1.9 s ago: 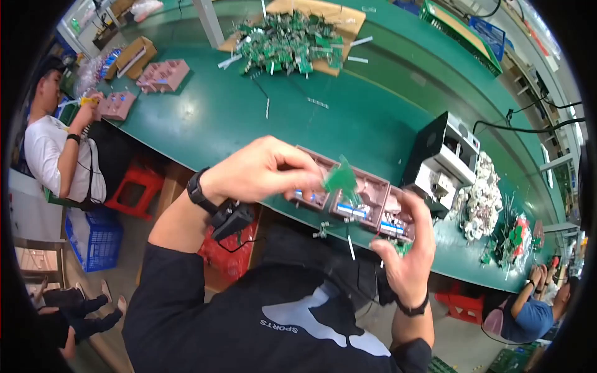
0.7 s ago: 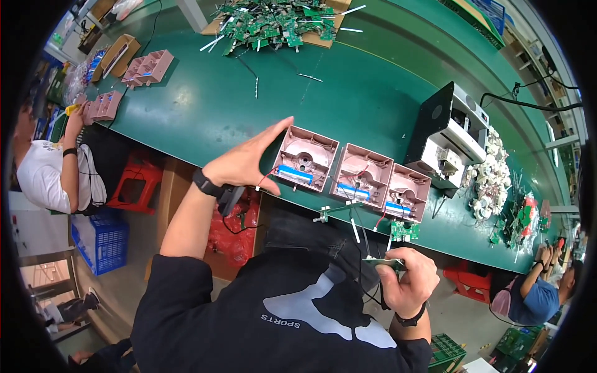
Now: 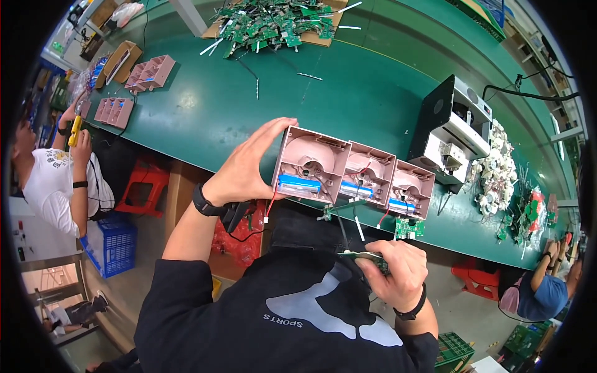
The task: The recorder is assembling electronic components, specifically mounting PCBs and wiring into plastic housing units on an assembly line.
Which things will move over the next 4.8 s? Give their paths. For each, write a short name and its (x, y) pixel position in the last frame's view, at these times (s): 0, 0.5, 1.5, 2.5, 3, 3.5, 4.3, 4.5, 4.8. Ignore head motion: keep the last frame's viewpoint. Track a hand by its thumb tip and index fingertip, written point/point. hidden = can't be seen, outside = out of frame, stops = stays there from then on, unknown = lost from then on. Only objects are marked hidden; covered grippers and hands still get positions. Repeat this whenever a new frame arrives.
pink plastic housing with blue battery: (312, 166) (315, 172) (292, 150) (287, 158) (296, 190) (304, 157) (315, 153) stops
green circuit board: (364, 257) (318, 231) (306, 193) (281, 206) (283, 255) (290, 201) (304, 193) stops
left hand: (287, 191)/(296, 120) (289, 212)/(276, 118) (278, 182)/(296, 143) (262, 191)/(285, 180) (264, 224)/(290, 219) (278, 187)/(298, 175) (285, 181)/(306, 172) (284, 178)/(303, 170) (280, 183)/(304, 161)
right hand: (360, 258)/(371, 248) (325, 240)/(331, 222) (305, 230)/(316, 211) (320, 211)/(328, 191) (289, 219)/(281, 201) (298, 219)/(303, 213) (318, 247)/(325, 232) (471, 211)/(475, 209) (477, 208)/(489, 202)

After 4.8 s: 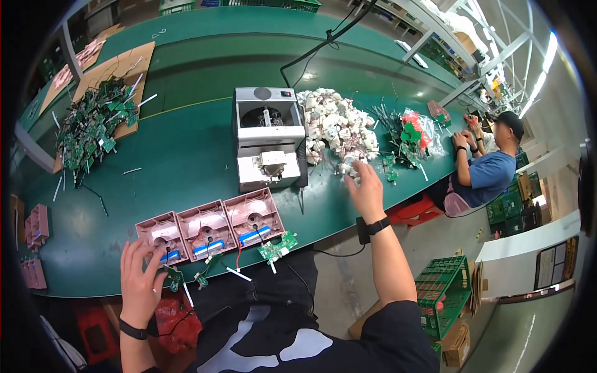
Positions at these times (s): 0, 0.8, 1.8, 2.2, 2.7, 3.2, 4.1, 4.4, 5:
small round white motor: hidden (339, 168) (387, 139) (252, 242) (272, 264) (259, 285) (260, 301) (286, 242) (259, 223)
small round white motor: hidden hidden (376, 99) (320, 183) (259, 268) (240, 292) (250, 298) (253, 299) (258, 269)
small round white motor: hidden hidden (383, 108) (329, 191) (269, 275) (248, 315) (253, 322) (260, 317) (268, 287)
left hand: (159, 277)/(160, 251) (221, 325)/(197, 296) (238, 292)/(249, 273) (221, 212)/(264, 209) (243, 235)/(276, 243) (252, 282)/(272, 270) (256, 286)/(275, 300) (273, 295)/(285, 298) (276, 265)/(273, 262)
right hand: (347, 176)/(356, 162) (329, 175)/(342, 155) (377, 97)/(365, 80) (252, 247)/(237, 227) (274, 280)/(272, 242) (264, 292)/(256, 261) (273, 304)/(267, 297) (292, 246)/(294, 230) (268, 227)/(264, 214)

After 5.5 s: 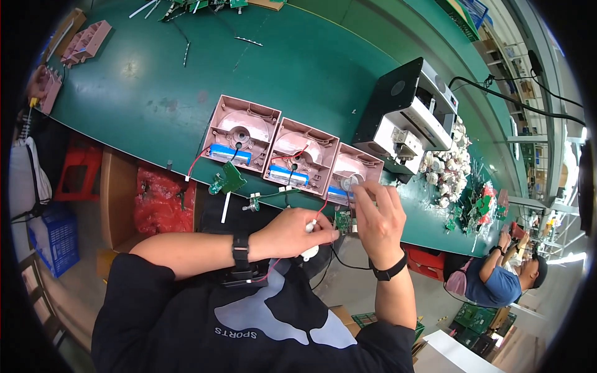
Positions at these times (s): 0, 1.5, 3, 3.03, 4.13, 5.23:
small round white motor: (312, 227) (306, 261) (298, 166) stops
small round white motor: (310, 251) (272, 241) (243, 235) (244, 235) (244, 246) (230, 135)
left hand: (336, 234)/(329, 235) (294, 249)/(313, 234) (253, 250)/(262, 236) (252, 250)/(262, 236) (255, 267)/(259, 238) (224, 155)/(231, 128)
right hand: (359, 199)/(359, 187) (302, 273)/(303, 239) (308, 177)/(306, 159) (308, 177)/(306, 159) (285, 248)/(276, 229) (283, 265)/(287, 253)

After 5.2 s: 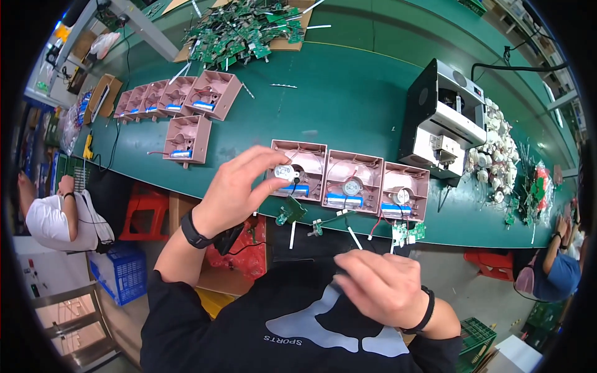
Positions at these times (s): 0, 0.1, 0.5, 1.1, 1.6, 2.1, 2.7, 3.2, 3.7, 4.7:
black electric screwdriver: hidden hidden hidden hidden hidden hidden (457, 166) (498, 156) (522, 196) (481, 200)
left hand: (284, 189)/(286, 166) (283, 185)/(286, 164) (287, 185)/(293, 169) (290, 178)/(296, 154) (298, 175)/(301, 156) (301, 178)/(303, 163) (291, 174)/(283, 138) stops
right hand: (342, 278)/(344, 266) (359, 270)/(363, 258) (392, 263)/(397, 252) (363, 266)/(369, 251) (293, 247)/(297, 214) (297, 251)/(301, 218) (453, 170)/(461, 163) (490, 170)/(488, 159) (519, 171)/(525, 165) (474, 188)/(481, 172)

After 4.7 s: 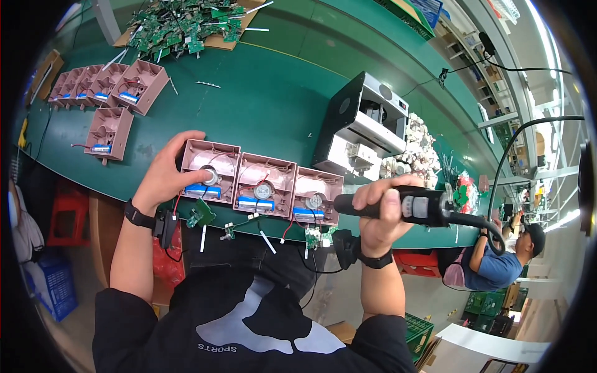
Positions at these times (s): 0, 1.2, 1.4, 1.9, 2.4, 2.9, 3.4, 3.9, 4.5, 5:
black electric screwdriver: (396, 204) (387, 208) (370, 199) (424, 208) (410, 215) (343, 196) (325, 178) (434, 157) (304, 190) (301, 171)
right hand: (389, 193)/(396, 179) (386, 199)/(391, 176) (358, 191)/(369, 171) (423, 190)/(424, 174) (434, 201)/(424, 178) (325, 190)/(336, 163) (307, 168)/(318, 154) (452, 139)/(442, 134) (285, 191)/(298, 155) (282, 172)/(301, 149)

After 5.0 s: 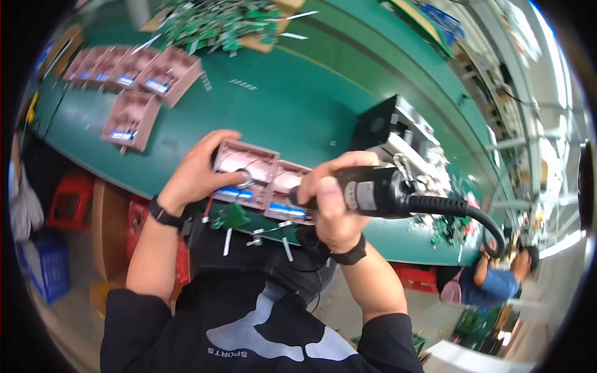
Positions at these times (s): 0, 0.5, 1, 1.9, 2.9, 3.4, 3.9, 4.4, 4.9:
black electric screwdriver: (354, 191) (456, 188) (328, 191) (429, 224) (268, 159) (278, 153) (446, 231) (407, 177) (394, 175)
left hand: (240, 180)/(238, 135) (232, 182)/(227, 134) (243, 181)/(237, 137) (233, 177)/(228, 137) (234, 155)/(239, 136) (239, 154)/(244, 134) (264, 211)/(257, 173) (308, 224)/(302, 174) (308, 221)/(300, 169)
right hand: (339, 191)/(354, 169) (469, 171)/(462, 165) (318, 187)/(327, 147) (433, 220)/(436, 191) (270, 150)/(276, 110) (253, 142)/(273, 116) (468, 213)/(456, 212) (414, 170)/(412, 164) (392, 173)/(408, 156)

